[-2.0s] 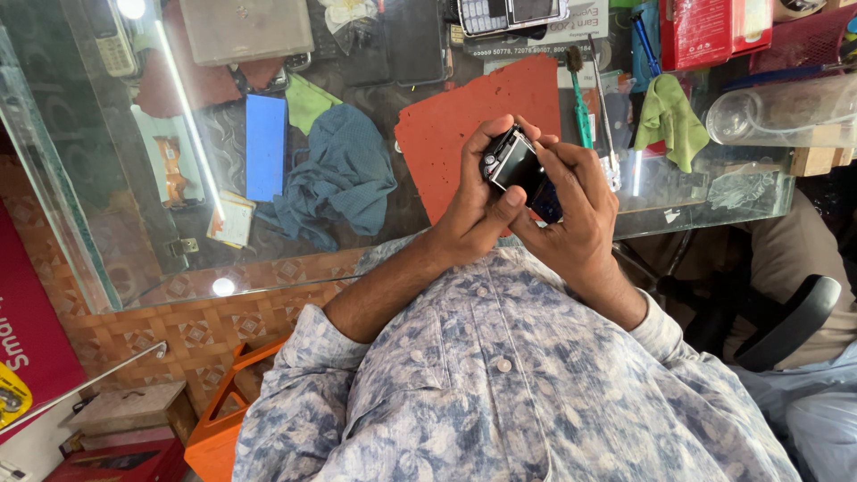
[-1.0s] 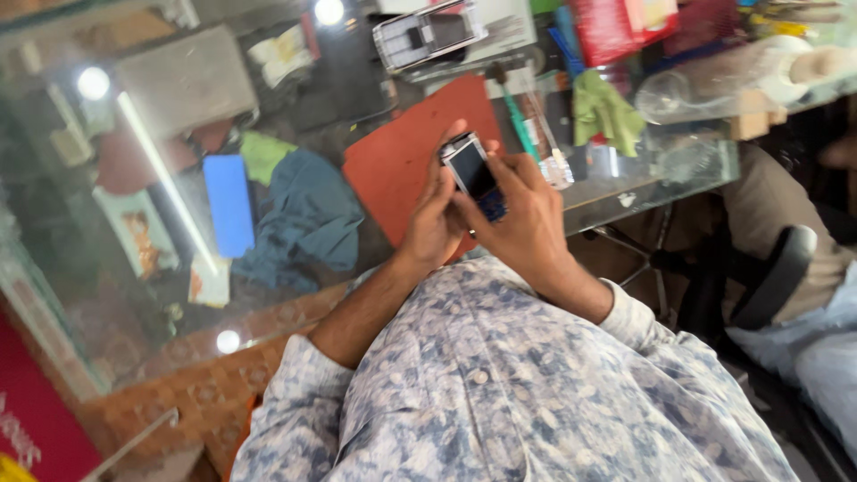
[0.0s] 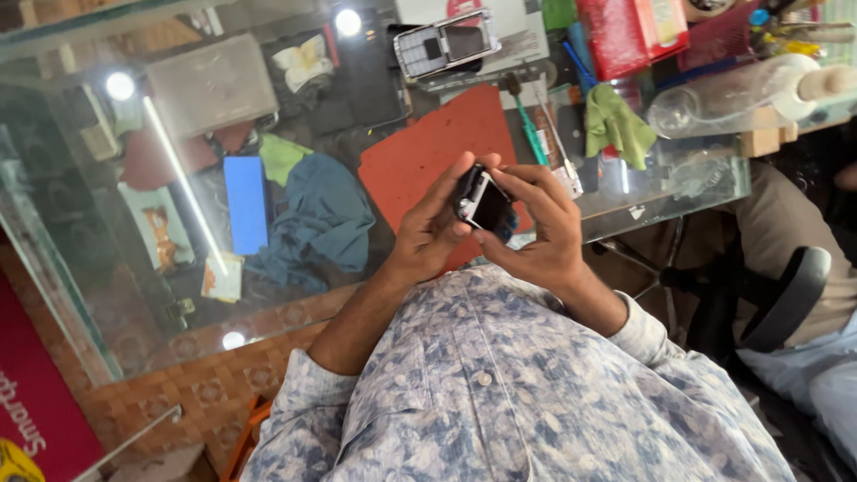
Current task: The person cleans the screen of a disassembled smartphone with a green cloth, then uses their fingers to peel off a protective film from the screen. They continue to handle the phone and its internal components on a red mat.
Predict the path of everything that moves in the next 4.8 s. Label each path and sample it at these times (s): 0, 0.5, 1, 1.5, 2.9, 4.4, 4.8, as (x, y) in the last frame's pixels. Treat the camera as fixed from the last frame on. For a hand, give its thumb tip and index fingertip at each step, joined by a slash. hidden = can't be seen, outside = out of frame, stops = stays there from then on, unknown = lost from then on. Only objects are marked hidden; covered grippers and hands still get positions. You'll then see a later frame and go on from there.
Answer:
disassembled black keypad phone with blue circuit board: (489, 208) (501, 218) (484, 226) (481, 228) (469, 205) (474, 249) (478, 253)
left hand: (464, 228)/(466, 155) (468, 230)/(472, 168) (461, 223)/(468, 181) (480, 244)/(466, 186) (467, 229)/(431, 148) (475, 261)/(480, 209) (484, 268)/(487, 207)
right hand: (476, 230)/(495, 172) (489, 230)/(501, 178) (472, 236)/(492, 190) (475, 238)/(487, 192) (484, 236)/(485, 202) (484, 249)/(488, 227) (492, 244)/(498, 216)

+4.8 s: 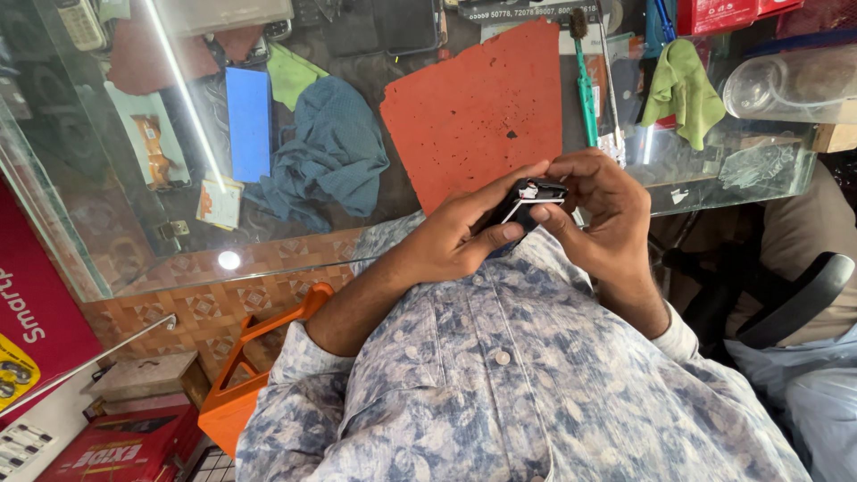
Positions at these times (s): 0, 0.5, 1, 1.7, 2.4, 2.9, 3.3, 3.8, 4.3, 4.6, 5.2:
disassembled black keypad phone with blue circuit board: (518, 214) (518, 217) (532, 221) (539, 226) (536, 242) (539, 245) (524, 227) (494, 212) (499, 208) (507, 210) (515, 213)
left hand: (523, 233)/(538, 163) (524, 230)/(536, 174) (530, 229)/(544, 201) (531, 238)/(546, 202) (533, 253)/(542, 231) (529, 256)/(546, 228) (513, 218)/(536, 208) (475, 175)/(479, 190) (490, 176)/(506, 170) (514, 204)/(523, 181) (519, 198)/(527, 182)
right hand: (537, 207)/(549, 175) (545, 206)/(546, 181) (550, 216)/(556, 196) (548, 219)/(554, 200) (549, 237)/(554, 217) (544, 243)/(557, 228) (541, 217)/(551, 194) (501, 222)/(531, 178) (514, 273)/(525, 248) (526, 199)/(539, 176) (527, 190)/(543, 176)

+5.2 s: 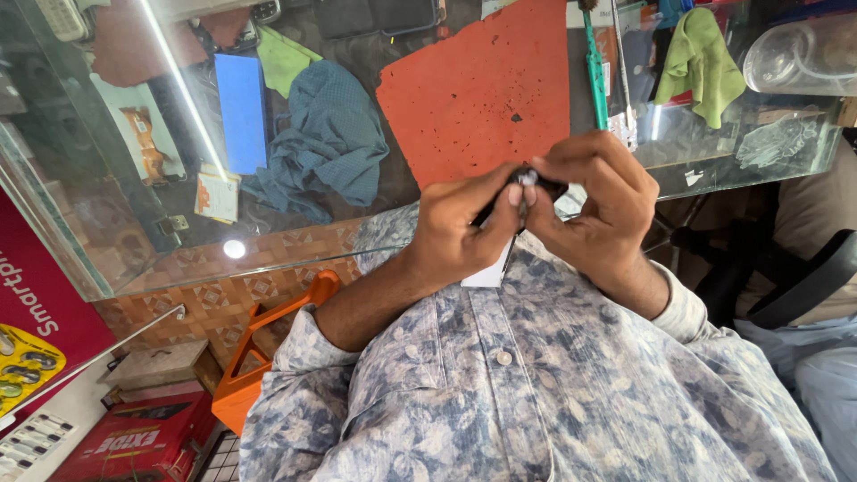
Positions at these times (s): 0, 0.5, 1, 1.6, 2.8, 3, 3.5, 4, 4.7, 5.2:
disassembled black keypad phone with blue circuit board: (516, 208) (506, 220) (509, 220) (519, 217) (514, 218) (522, 217) (517, 214) (523, 225) (499, 202) (484, 181)
left hand: (518, 193)/(528, 175) (494, 179)/(512, 188) (500, 187)/(509, 191) (511, 203)/(509, 205) (525, 228)/(514, 221) (521, 226)/(515, 220) (525, 221)/(521, 195) (515, 215)/(515, 186) (468, 165)/(505, 144) (469, 147)/(483, 132)
right hand: (527, 183)/(544, 168) (519, 183)/(534, 169) (527, 181)/(546, 175) (529, 193)/(549, 189) (528, 217)/(556, 206) (530, 214)/(549, 192) (536, 216)/(540, 186) (541, 215)/(542, 178) (528, 184)/(543, 130) (500, 236)/(512, 174)

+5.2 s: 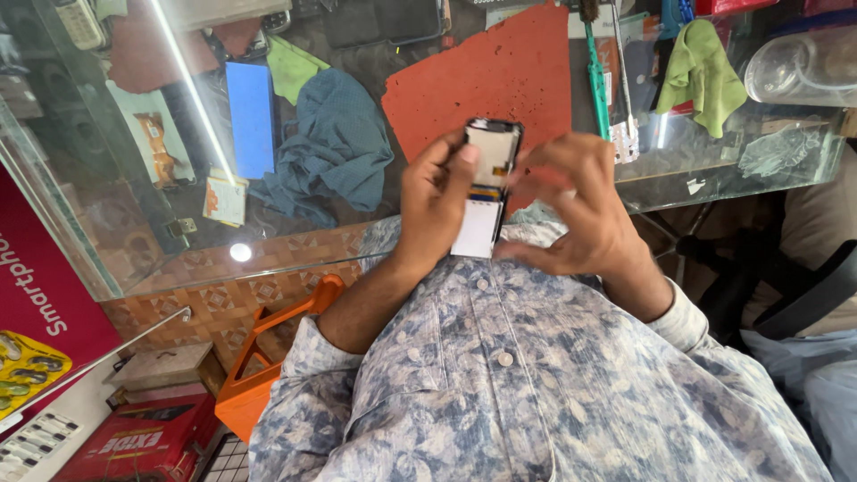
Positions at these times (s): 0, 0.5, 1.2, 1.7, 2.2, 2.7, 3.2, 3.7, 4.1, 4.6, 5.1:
disassembled black keypad phone with blue circuit board: (486, 183) (488, 177) (500, 181) (518, 191) (509, 159) (487, 184) (503, 197) (508, 200) (510, 199) stops
left hand: (471, 150)/(485, 136) (446, 140)/(485, 110) (492, 164)/(503, 117) (521, 198)/(518, 139) (465, 165)/(477, 145) (469, 167)/(476, 134) (488, 190)/(495, 154) (499, 191)/(500, 147) (503, 196)/(503, 153) (506, 197)/(505, 155) (511, 202)/(511, 158)
right hand: (501, 238)/(514, 176) (516, 194)/(514, 184) (519, 163)/(529, 123) (543, 162)/(544, 135) (556, 150)/(561, 126) (517, 184)/(522, 176) (540, 159)/(557, 149) (534, 163)/(552, 157) (547, 158)/(555, 160) (537, 160)/(557, 161) (550, 158)/(566, 160)

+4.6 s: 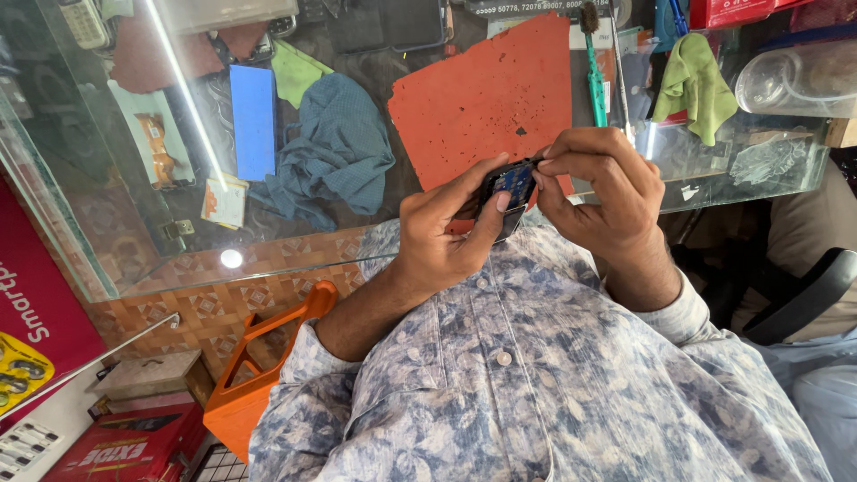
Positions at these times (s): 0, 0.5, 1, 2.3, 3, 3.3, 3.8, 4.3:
left hand: (504, 198)/(503, 157) (509, 204)/(509, 160) (505, 211)/(516, 171) (505, 216)/(520, 180) (521, 211)/(521, 181) (521, 210)/(524, 192) (523, 212)/(526, 195) (501, 213)/(516, 197)
right hand: (534, 162)/(553, 163) (546, 161)/(562, 162) (548, 189)/(555, 167) (543, 210)/(554, 182) (543, 181)/(543, 167) (531, 194)/(525, 170) (527, 191)/(523, 173) (544, 176)/(528, 158)

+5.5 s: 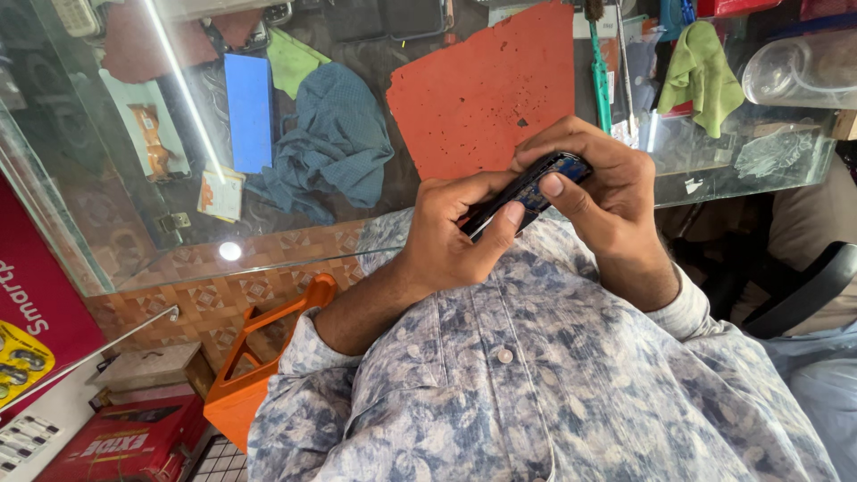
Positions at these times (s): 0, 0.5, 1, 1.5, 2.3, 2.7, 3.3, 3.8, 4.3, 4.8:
disassembled black keypad phone with blue circuit board: (526, 195) (532, 200) (526, 196) (528, 194) (534, 183) (515, 164) (507, 128) (508, 160) (496, 162) (505, 174)
left hand: (519, 209)/(527, 192) (519, 198)/(536, 184) (517, 193)/(534, 180) (518, 195)/(534, 183) (525, 193)/(534, 175) (499, 167)/(514, 144) (496, 137)/(500, 112) (499, 161)/(500, 153) (482, 130)/(479, 107) (499, 142)/(497, 119)
right hand: (544, 180)/(530, 165) (555, 173)/(541, 145) (544, 154)/(558, 152) (550, 147)/(564, 147) (561, 160)/(548, 152) (557, 132)/(537, 113) (512, 134)/(518, 110) (514, 162)/(523, 146) (522, 129)/(532, 119) (526, 128)/(540, 121)

